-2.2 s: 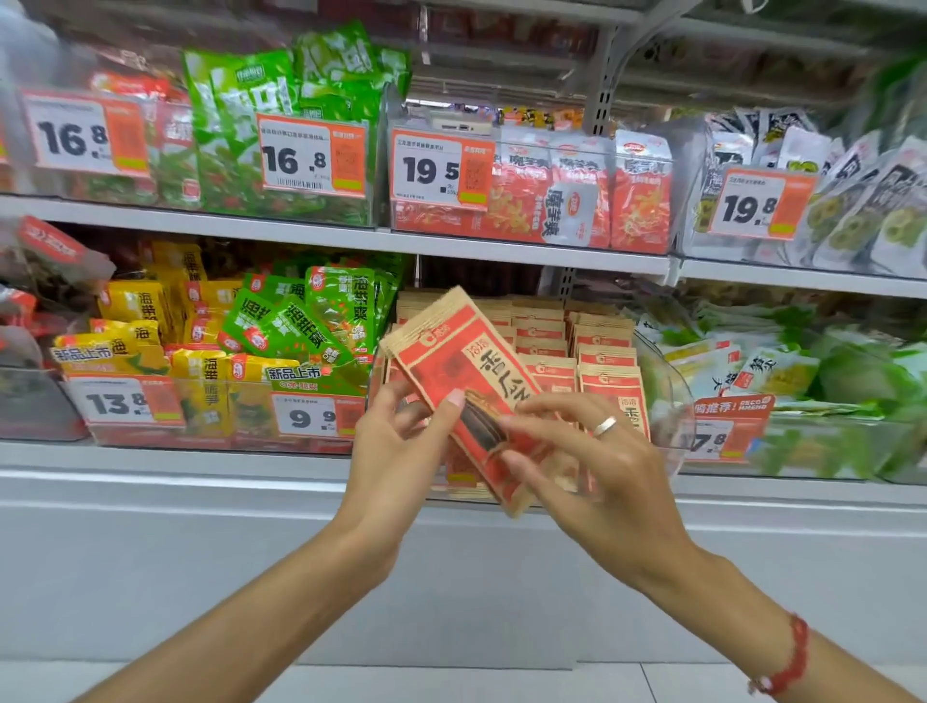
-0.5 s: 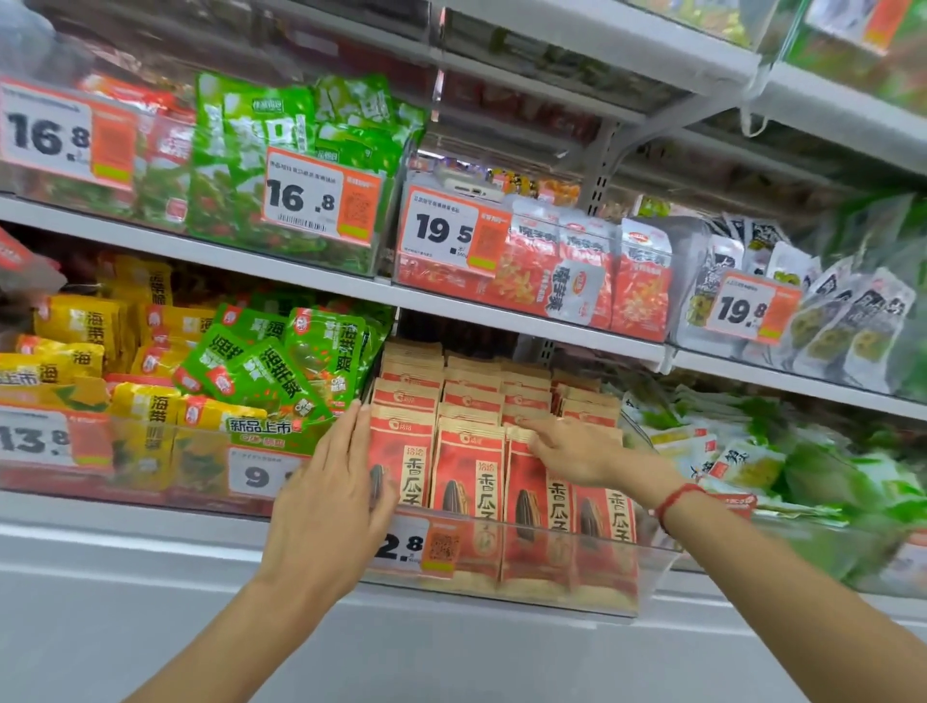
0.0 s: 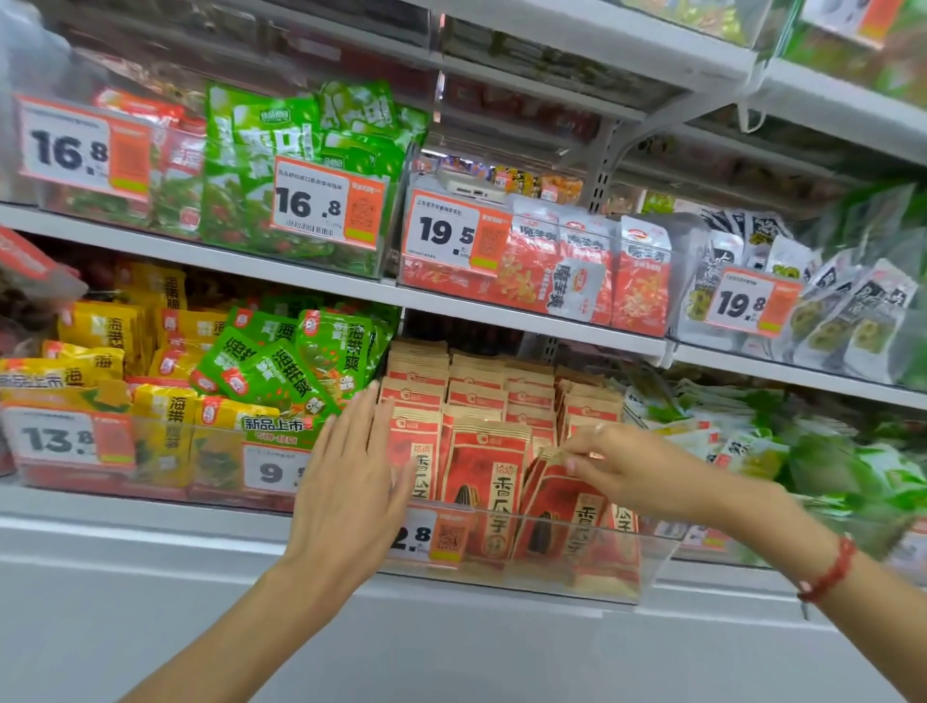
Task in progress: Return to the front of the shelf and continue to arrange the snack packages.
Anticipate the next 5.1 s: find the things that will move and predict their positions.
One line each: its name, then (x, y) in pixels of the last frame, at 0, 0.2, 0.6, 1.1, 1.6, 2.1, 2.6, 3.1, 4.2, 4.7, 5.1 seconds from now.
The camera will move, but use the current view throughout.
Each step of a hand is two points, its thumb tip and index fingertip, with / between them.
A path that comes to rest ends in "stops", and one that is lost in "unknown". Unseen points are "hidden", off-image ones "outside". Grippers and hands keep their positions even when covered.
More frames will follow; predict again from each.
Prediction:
red and tan sunflower seed packet: (558, 522) (561, 521) (566, 522) (573, 525) (591, 531) stops
red and tan sunflower seed packet: hidden hidden (541, 442) (562, 451) (519, 403) (430, 523) (459, 553) (432, 506) (388, 476) (424, 479) (444, 485)
left hand: (421, 446)/(394, 392) (524, 446)/(546, 390) (525, 439)/(540, 411) (556, 423)/(556, 414) (481, 364)/(497, 360) (409, 483)/(416, 470) (445, 540)/(453, 527) (466, 529)/(395, 458) (415, 479)/(387, 453) (405, 500)/(393, 493) (451, 488)/(422, 476)
right hand: (560, 455)/(553, 481) (551, 455)/(541, 472) (581, 484)/(557, 453) (604, 493)/(589, 473) (546, 425)/(558, 379) (454, 528)/(468, 494) (489, 493)/(486, 485) (443, 557)/(465, 499) (389, 622)/(416, 495) (486, 516)/(487, 470) (431, 571)/(486, 455)

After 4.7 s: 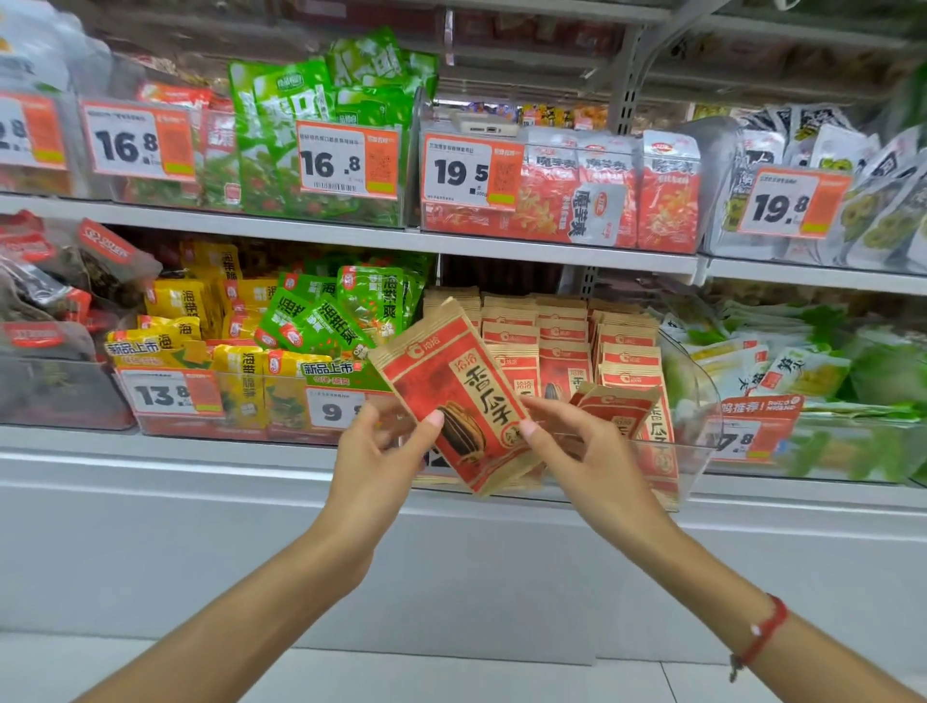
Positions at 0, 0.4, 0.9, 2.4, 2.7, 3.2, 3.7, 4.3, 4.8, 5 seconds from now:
red and tan sunflower seed packet: (456, 399) (474, 399) (500, 470) (464, 385) (518, 411) (662, 246) (603, 357) (591, 378) (576, 367) (576, 367)
left hand: (440, 415)/(430, 410) (476, 396)/(452, 392) (514, 472)/(493, 431) (451, 397)/(445, 377) (497, 416)/(488, 357) (475, 378)/(475, 357) (441, 382)/(420, 362) (436, 383)/(410, 362) (470, 364)/(461, 329) (506, 380)/(513, 326)
right hand: (513, 424)/(514, 388) (466, 467)/(510, 373) (515, 422)/(501, 393) (502, 428)/(497, 383) (540, 382)/(543, 339) (713, 233)/(716, 219) (634, 341)/(630, 333) (615, 374)/(605, 371) (585, 378)/(573, 340) (587, 360)/(577, 334)

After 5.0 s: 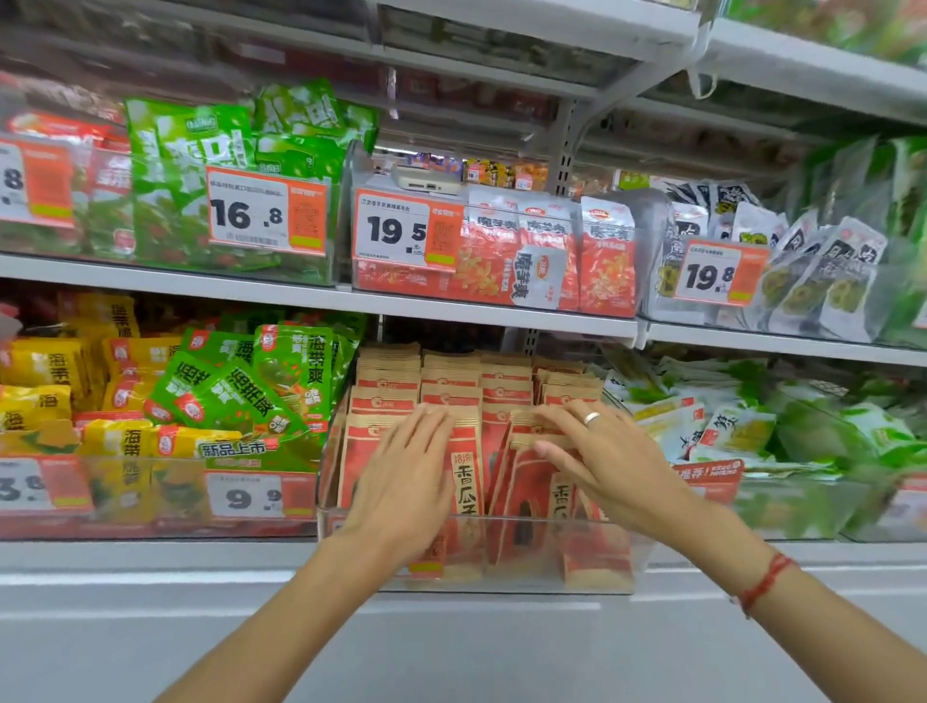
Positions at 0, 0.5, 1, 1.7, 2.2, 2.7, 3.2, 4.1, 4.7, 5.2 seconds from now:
red and tan sunflower seed packet: hidden (511, 427) (513, 421) (557, 355) (457, 548) (456, 582) (435, 521) (451, 638) (402, 507) (429, 504)
left hand: (449, 454)/(457, 393) (511, 460)/(528, 439) (530, 464)/(535, 440) (470, 429)/(461, 394) (448, 522)/(438, 480) (442, 545)/(445, 532) (419, 514)/(410, 495) (481, 640)/(485, 545) (439, 502)/(399, 471) (415, 498)/(411, 475)
right hand: (536, 435)/(524, 402) (544, 405)/(523, 430) (512, 422)/(507, 397) (606, 338)/(603, 310) (497, 500)/(487, 480) (498, 518)/(495, 516) (458, 578)/(467, 519) (485, 521)/(464, 520) (468, 544)/(451, 500) (486, 523)/(483, 468)

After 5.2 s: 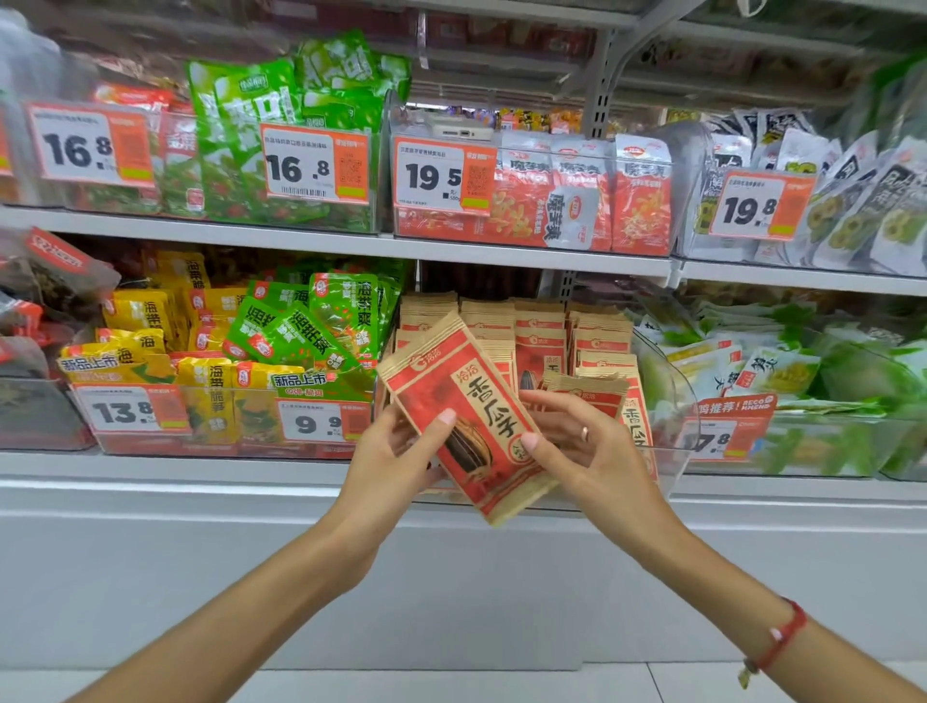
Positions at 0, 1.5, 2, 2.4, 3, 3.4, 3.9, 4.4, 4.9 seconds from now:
red and tan sunflower seed packet: (468, 417) (490, 446) (477, 400) (473, 406) (474, 405) (507, 371) (600, 305) (556, 364) (556, 383)
left hand: (456, 410)/(451, 395) (504, 450)/(481, 436) (463, 411)/(448, 387) (454, 414)/(437, 394) (449, 386)/(460, 363) (485, 343)/(496, 307) (485, 368)/(488, 334) (493, 367)/(496, 327) (494, 378)/(498, 335)
right hand: (518, 433)/(515, 387) (509, 422)/(486, 403) (519, 428)/(514, 389) (508, 445)/(510, 398) (497, 439)/(486, 392) (529, 340)/(528, 309) (631, 270)/(620, 258) (572, 324)/(557, 327) (562, 354)/(556, 349)

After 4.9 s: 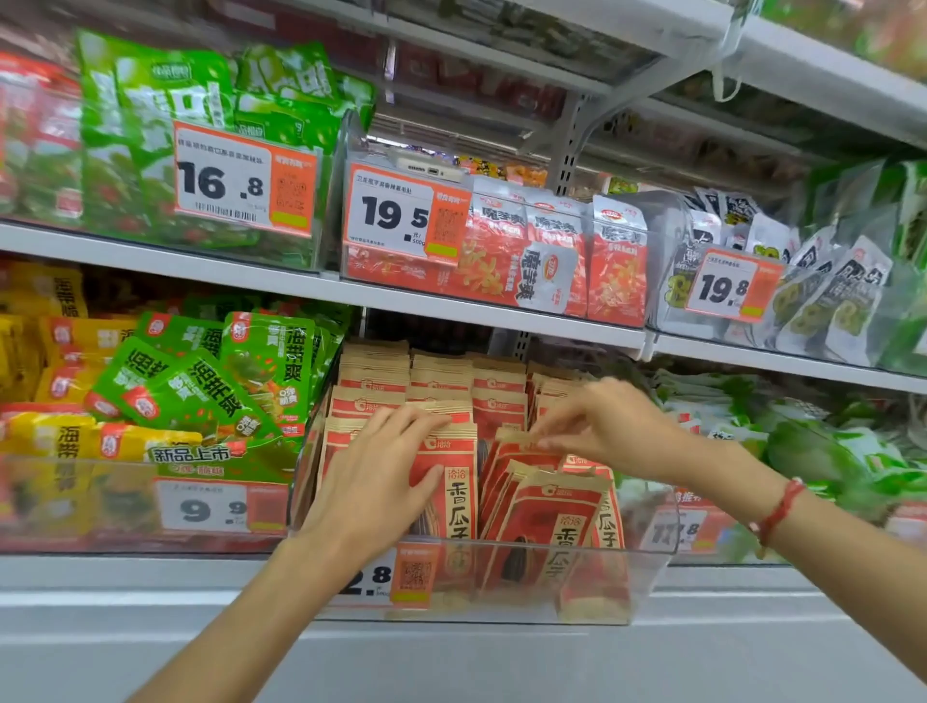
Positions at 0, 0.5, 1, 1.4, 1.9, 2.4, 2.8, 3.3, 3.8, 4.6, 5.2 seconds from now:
red and tan sunflower seed packet: (500, 413) (504, 418) (498, 415) (546, 423) (656, 435) (540, 632) outside (406, 592) (463, 620) outside (407, 682)
left hand: (450, 459)/(458, 405) (447, 471)/(452, 417) (454, 452)/(445, 382) (448, 454)/(446, 387) (538, 457)/(533, 358) (469, 583)/(457, 519) (432, 592)/(451, 545) (366, 520)/(377, 496) (419, 534)/(392, 497) (452, 684)/(439, 599) (396, 563)/(364, 524)
right hand: (532, 433)/(524, 427) (487, 411)/(483, 386) (511, 425)/(502, 415) (526, 401)/(511, 403) (631, 358)/(622, 320) (507, 505)/(496, 466) (509, 511)/(490, 499) (450, 578)/(458, 523) (404, 637)/(460, 494) (467, 535)/(440, 541) (402, 595)/(398, 540)

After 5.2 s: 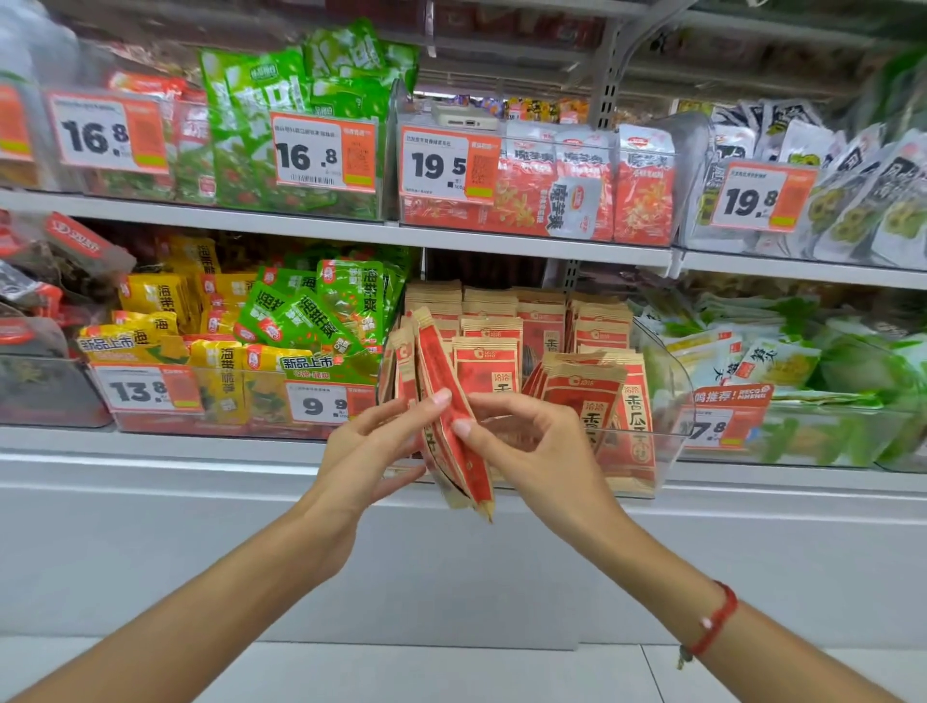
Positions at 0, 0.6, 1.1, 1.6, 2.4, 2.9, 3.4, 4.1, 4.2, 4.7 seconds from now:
red and tan sunflower seed packet: (449, 413) (451, 395) (464, 377) (485, 442) (459, 389) (463, 383) (446, 400) (486, 325) (533, 316) (649, 214)
left hand: (449, 401)/(429, 397) (439, 405)/(432, 391) (451, 370)/(440, 362) (499, 446)/(482, 399) (464, 394)/(454, 373) (444, 401)/(425, 376) (431, 394)/(437, 372) (473, 321)/(483, 308) (513, 294)/(527, 265) (506, 323)/(506, 299)
right hand: (455, 424)/(451, 394) (491, 399)/(490, 367) (453, 442)/(472, 360) (498, 380)/(484, 364) (487, 416)/(485, 378) (495, 419)/(502, 366) (458, 434)/(458, 379) (492, 403)/(492, 347) (559, 316)/(578, 243) (688, 208)/(717, 181)

